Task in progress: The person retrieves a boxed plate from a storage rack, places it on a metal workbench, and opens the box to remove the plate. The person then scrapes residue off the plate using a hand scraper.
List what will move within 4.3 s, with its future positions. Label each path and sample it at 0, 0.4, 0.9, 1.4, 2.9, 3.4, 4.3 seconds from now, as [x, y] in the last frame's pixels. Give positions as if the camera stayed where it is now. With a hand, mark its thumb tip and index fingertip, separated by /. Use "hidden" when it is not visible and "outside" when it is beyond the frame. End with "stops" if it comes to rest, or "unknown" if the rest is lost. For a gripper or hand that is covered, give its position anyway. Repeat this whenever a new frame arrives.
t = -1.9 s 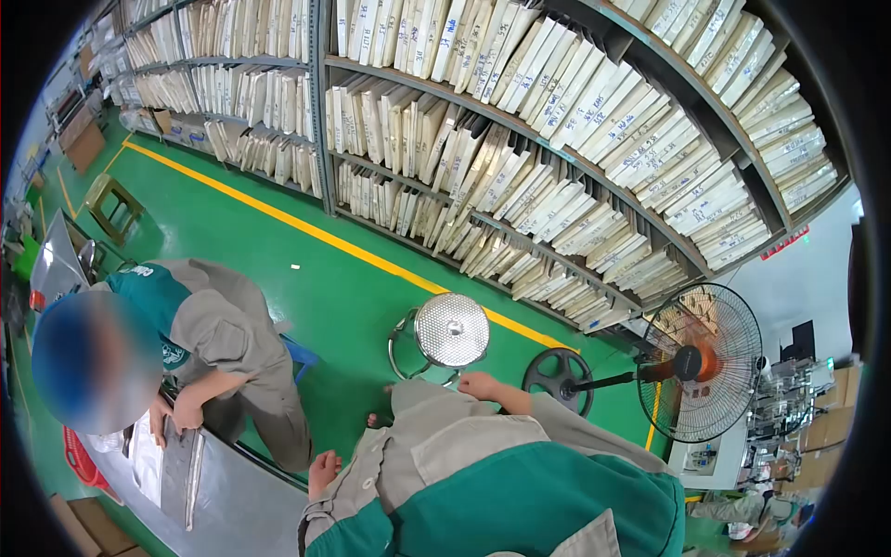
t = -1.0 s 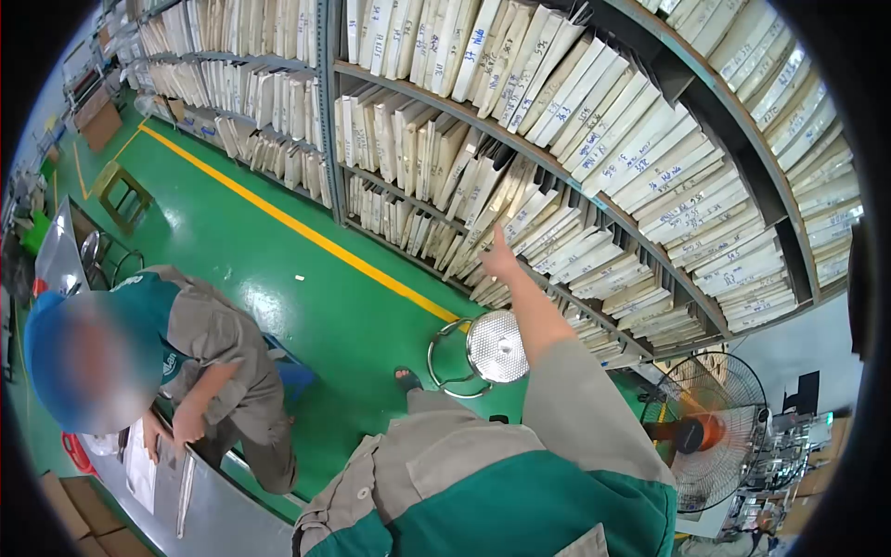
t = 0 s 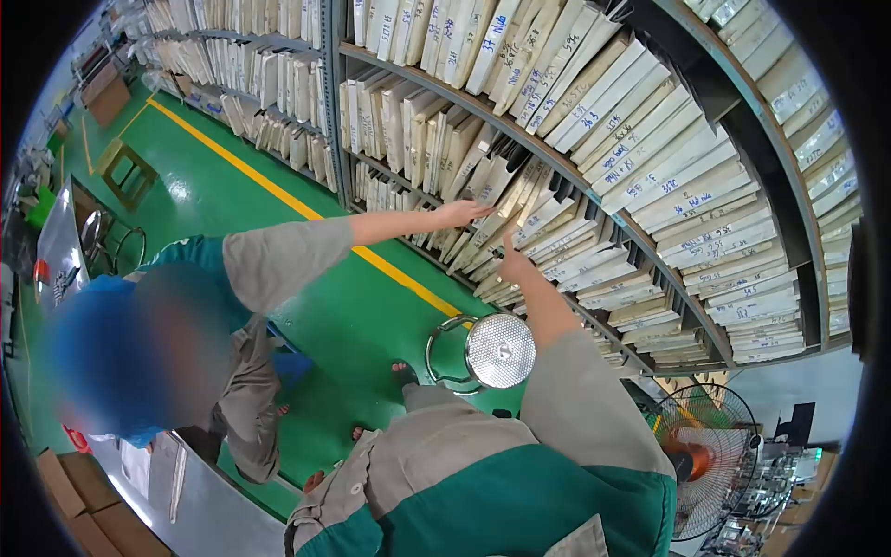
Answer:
left hand: [330, 478]/[323, 470] [331, 480]/[327, 478] [332, 471]/[334, 472] [343, 470]/[339, 468] [524, 224]/[523, 189] [522, 225]/[523, 189] [522, 211]/[510, 182]
right hand: [503, 269]/[509, 233] [497, 229]/[501, 198] [512, 241]/[499, 201] [522, 252]/[524, 214] [550, 204]/[561, 184] [544, 199]/[548, 191] [539, 235]/[549, 210]

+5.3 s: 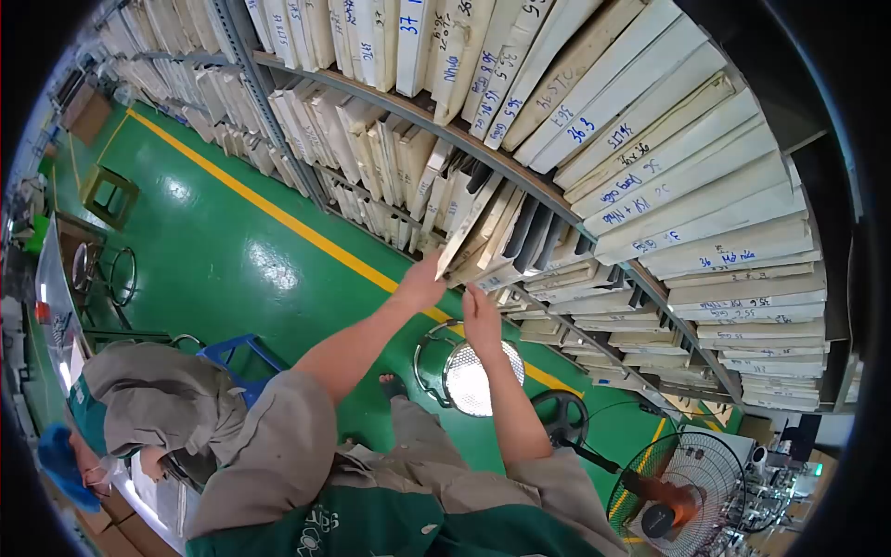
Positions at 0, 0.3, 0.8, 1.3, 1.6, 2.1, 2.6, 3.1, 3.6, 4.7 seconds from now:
cream cardboard box sleeve: [466, 230] [424, 287] [357, 411] outside outside outside outside outside outside outside
left hand: [441, 276]/[442, 251] [380, 364]/[382, 337] [302, 496]/[297, 470] outside outside outside outside outside outside outside
right hand: [466, 294]/[470, 284] [449, 286]/[441, 287] [421, 332]/[399, 332] [312, 517]/[309, 504] [314, 547]/[314, 545] outside [279, 554]/[290, 553] outside outside outside

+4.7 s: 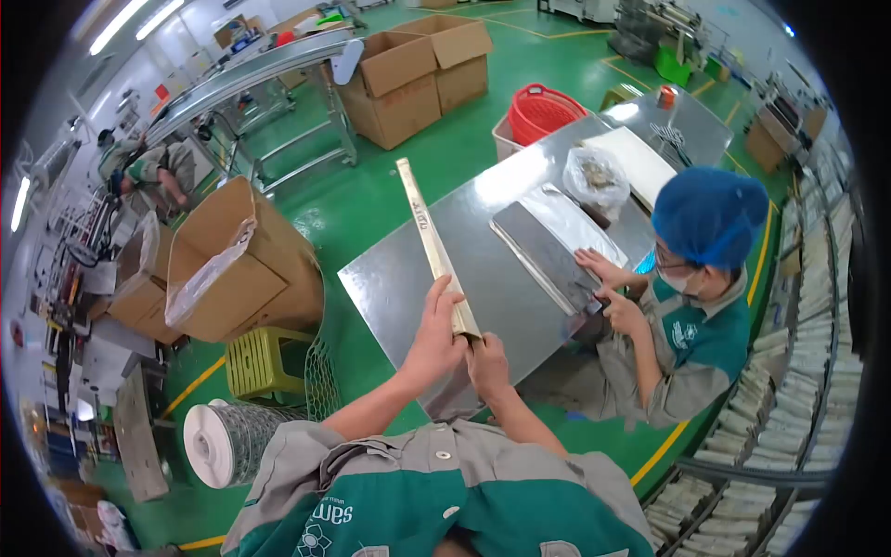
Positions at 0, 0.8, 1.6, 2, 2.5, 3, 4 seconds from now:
cream cardboard box sleeve: [436, 253] [448, 271] [409, 303] [404, 307] stops
white labeled folder holding a dark metal plate: hidden [462, 378] [550, 392] [477, 318] [493, 301] [493, 304] [433, 338]
left hand: [457, 334]/[461, 296] [458, 338]/[459, 308] [462, 336]/[464, 324] [441, 327]/[442, 314] [405, 346]/[406, 340] [460, 356]/[462, 350] [420, 347]/[434, 352]
right hand: [467, 347]/[472, 338] [471, 382]/[472, 371] [625, 445]/[613, 450] [550, 360]/[542, 355] [545, 346]/[539, 341] [524, 361]/[535, 352] [434, 376]/[454, 346]

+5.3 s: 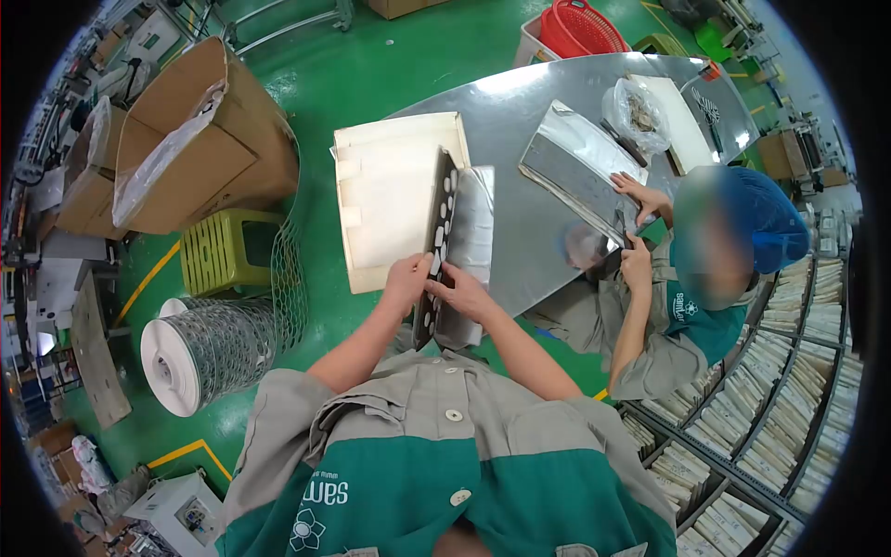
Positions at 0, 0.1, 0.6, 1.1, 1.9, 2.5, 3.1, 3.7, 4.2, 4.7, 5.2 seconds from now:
white labeled folder holding a dark metal plate: [452, 251] [460, 257] [456, 257] [460, 240] [448, 228] [477, 234] [514, 248] [515, 257] [522, 268] [540, 288] [547, 316]
left hand: [428, 258]/[431, 272] [442, 262]/[440, 275] [416, 248]/[408, 262] [415, 229]/[415, 242] [402, 222]/[407, 235] [439, 226]/[440, 239] [491, 254]/[489, 258] [500, 265]/[493, 257] [463, 304]/[477, 262] [399, 288]/[420, 242] [399, 278]/[423, 237]
right hand: [426, 283]/[435, 276] [431, 287]/[435, 276] [479, 290]/[482, 267] [492, 266]/[489, 254] [488, 250]/[487, 241] [509, 257]/[510, 250] [541, 259]/[542, 256] [544, 293]/[541, 303] [517, 325]/[523, 309] [553, 341]/[552, 322] [566, 376]/[565, 357]

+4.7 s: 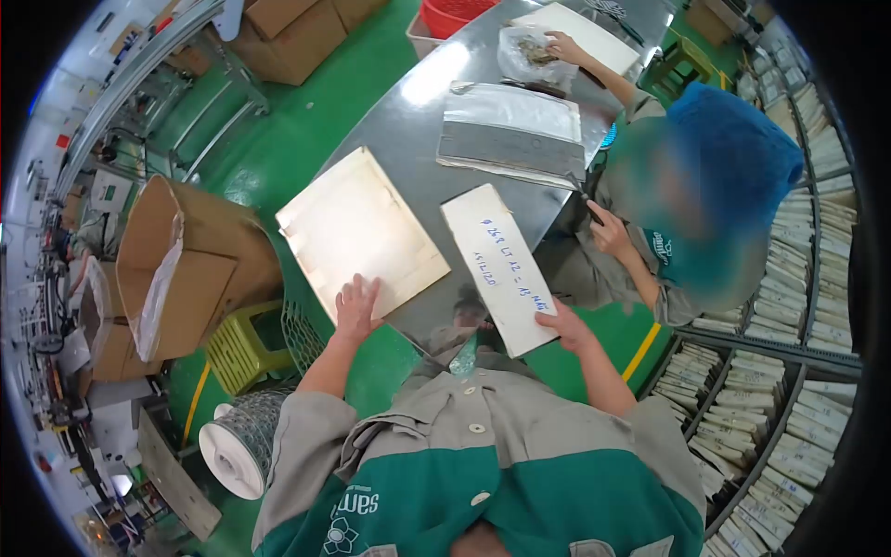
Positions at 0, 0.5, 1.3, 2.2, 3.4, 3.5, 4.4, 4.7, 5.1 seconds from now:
cream cardboard box sleeve: [362, 237] [363, 231] [368, 205] [434, 235] [597, 475] [615, 473] [694, 440] [698, 461] [695, 490]
white labeled folder holding a dark metal plate: [501, 270] [525, 293] [504, 286] [523, 258] hidden hidden hidden hidden hidden
left hand: [380, 325]/[377, 279] [374, 317]/[375, 274] [418, 246]/[418, 213] [485, 310]/[490, 287] [602, 488]/[608, 470] [622, 482]/[626, 466] [701, 441]/[699, 433] [700, 461]/[699, 454] [683, 497]/[693, 496]
right hand: [534, 316]/[531, 297] [567, 344]/[563, 324] [547, 343]/[540, 320] [486, 274]/[479, 269] [611, 522]/[622, 517] [618, 523]/[628, 522] [689, 510]/[700, 515] [696, 501]/[705, 504] [702, 498]/[691, 499]

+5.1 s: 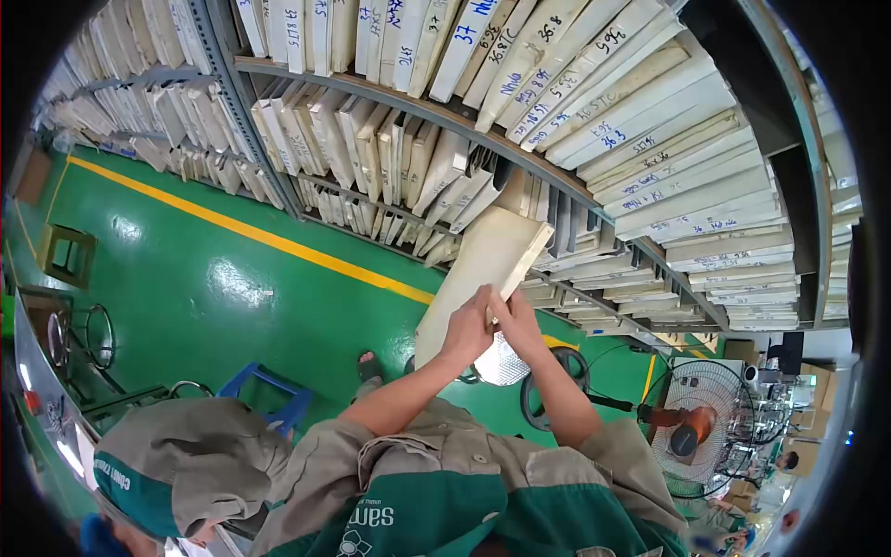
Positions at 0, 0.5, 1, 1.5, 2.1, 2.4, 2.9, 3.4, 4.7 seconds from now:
cream cardboard box sleeve: [480, 278] [480, 264] [483, 245] [496, 211] [496, 211] [496, 211] [496, 211] [496, 211] hidden
cream cardboard box sleeve: hidden hidden hidden hidden hidden [516, 201] [514, 214] [507, 237] [409, 353]
left hand: [491, 318]/[490, 291] [427, 304]/[424, 308] [458, 284]/[465, 290] [467, 224]/[476, 226] [438, 262]/[438, 260] [453, 296]/[454, 298] [513, 257]/[499, 242] [489, 297]/[486, 274] [396, 452]/[386, 427]
right hand: [493, 292]/[497, 284] [502, 222]/[513, 232] [512, 200]/[520, 199] [528, 231]/[530, 220] [508, 208]/[513, 215] [500, 237]/[515, 246] [519, 258]/[522, 257] [524, 250]/[530, 258] [446, 250]/[439, 256]

